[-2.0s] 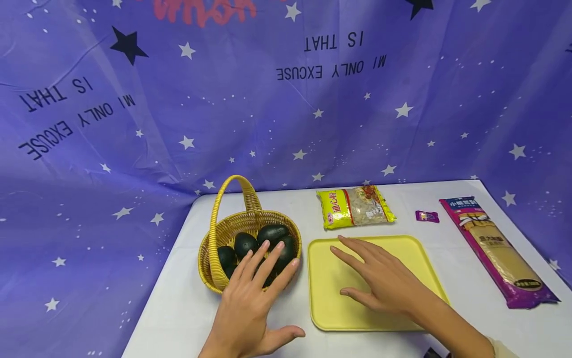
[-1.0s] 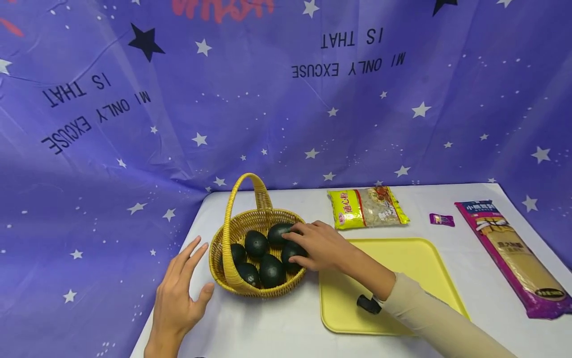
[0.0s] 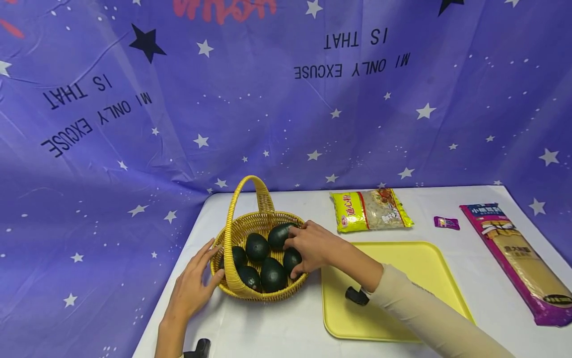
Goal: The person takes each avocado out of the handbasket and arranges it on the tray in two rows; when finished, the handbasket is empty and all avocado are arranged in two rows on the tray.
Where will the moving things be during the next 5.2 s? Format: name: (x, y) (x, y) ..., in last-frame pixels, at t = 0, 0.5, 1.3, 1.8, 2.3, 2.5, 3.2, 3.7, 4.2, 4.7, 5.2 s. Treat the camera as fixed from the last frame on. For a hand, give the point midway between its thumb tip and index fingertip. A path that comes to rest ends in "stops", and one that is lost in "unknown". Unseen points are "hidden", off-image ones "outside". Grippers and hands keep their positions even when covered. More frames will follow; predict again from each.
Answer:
dark green avocado: (294, 261) (295, 257) (317, 238) (330, 243) (334, 255) (335, 257) stops
right hand: (287, 265) (287, 260) (310, 243) (324, 247) (328, 259) (328, 262) (329, 265) (329, 265) (326, 260) (322, 254) (307, 252)

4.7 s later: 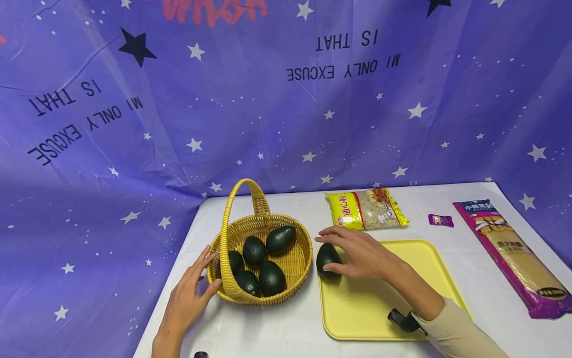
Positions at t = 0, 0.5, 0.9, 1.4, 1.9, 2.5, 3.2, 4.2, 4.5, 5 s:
right hand: (319, 256) (304, 254) (292, 257) (284, 262) (276, 269) (269, 278) (264, 282) (263, 285) (263, 281) (268, 276)

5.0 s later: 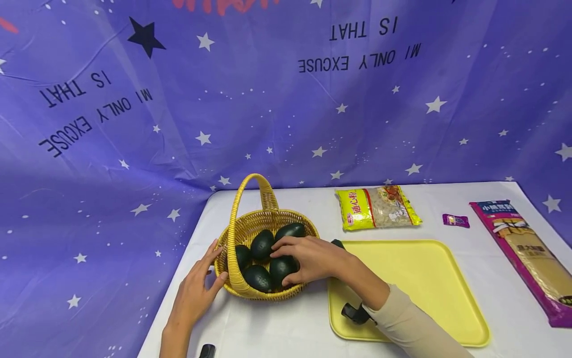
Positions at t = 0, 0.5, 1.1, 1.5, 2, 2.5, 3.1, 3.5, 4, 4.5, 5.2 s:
dark green avocado: (282, 271) (290, 264) (299, 257) (304, 254) (316, 253) (327, 252) (340, 251) (347, 251) (357, 250) (365, 254) (367, 260)
right hand: (275, 273) (284, 268) (291, 261) (298, 258) (312, 256) (321, 255) (335, 254) (342, 253) (353, 252) (360, 255) (363, 261)

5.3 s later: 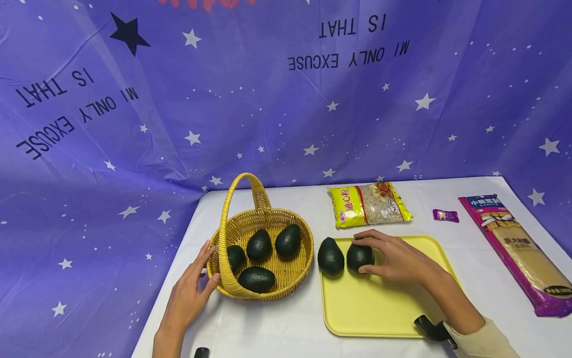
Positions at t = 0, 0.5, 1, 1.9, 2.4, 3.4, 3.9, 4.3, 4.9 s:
right hand: (355, 258) (354, 259) (355, 259) (345, 250) (331, 248) (300, 250) (291, 251) (285, 248) (279, 249)

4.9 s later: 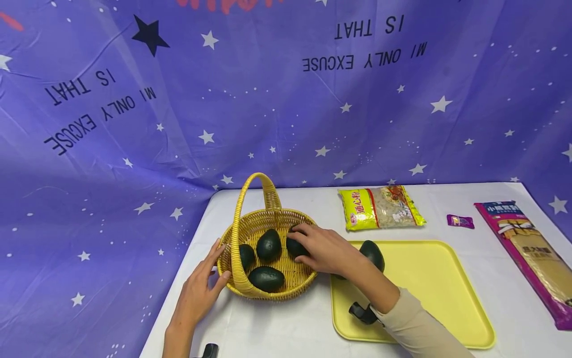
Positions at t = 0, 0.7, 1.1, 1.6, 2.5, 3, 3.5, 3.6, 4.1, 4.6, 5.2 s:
dark green avocado: (299, 245) (293, 244) (290, 245) (291, 246) (293, 241) (297, 239) (304, 236) (304, 235) (312, 235) (325, 233) (339, 234)
right hand: (290, 249) (286, 252) (282, 252) (281, 252) (284, 247) (288, 246) (294, 242) (296, 242) (304, 240) (317, 241) (332, 240)

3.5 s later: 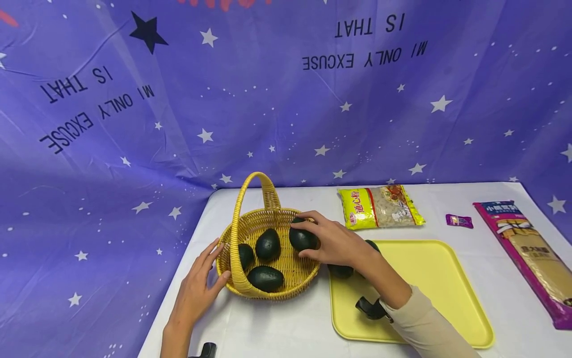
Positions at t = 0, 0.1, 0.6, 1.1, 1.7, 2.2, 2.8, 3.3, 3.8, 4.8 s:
dark green avocado: (303, 236) (304, 235) (312, 234) (324, 233) (338, 233) (355, 235) (376, 236) (388, 239) (394, 245) (399, 254)
right hand: (293, 242) (295, 242) (304, 240) (317, 240) (332, 240) (348, 241) (370, 242) (381, 245) (387, 249) (392, 259)

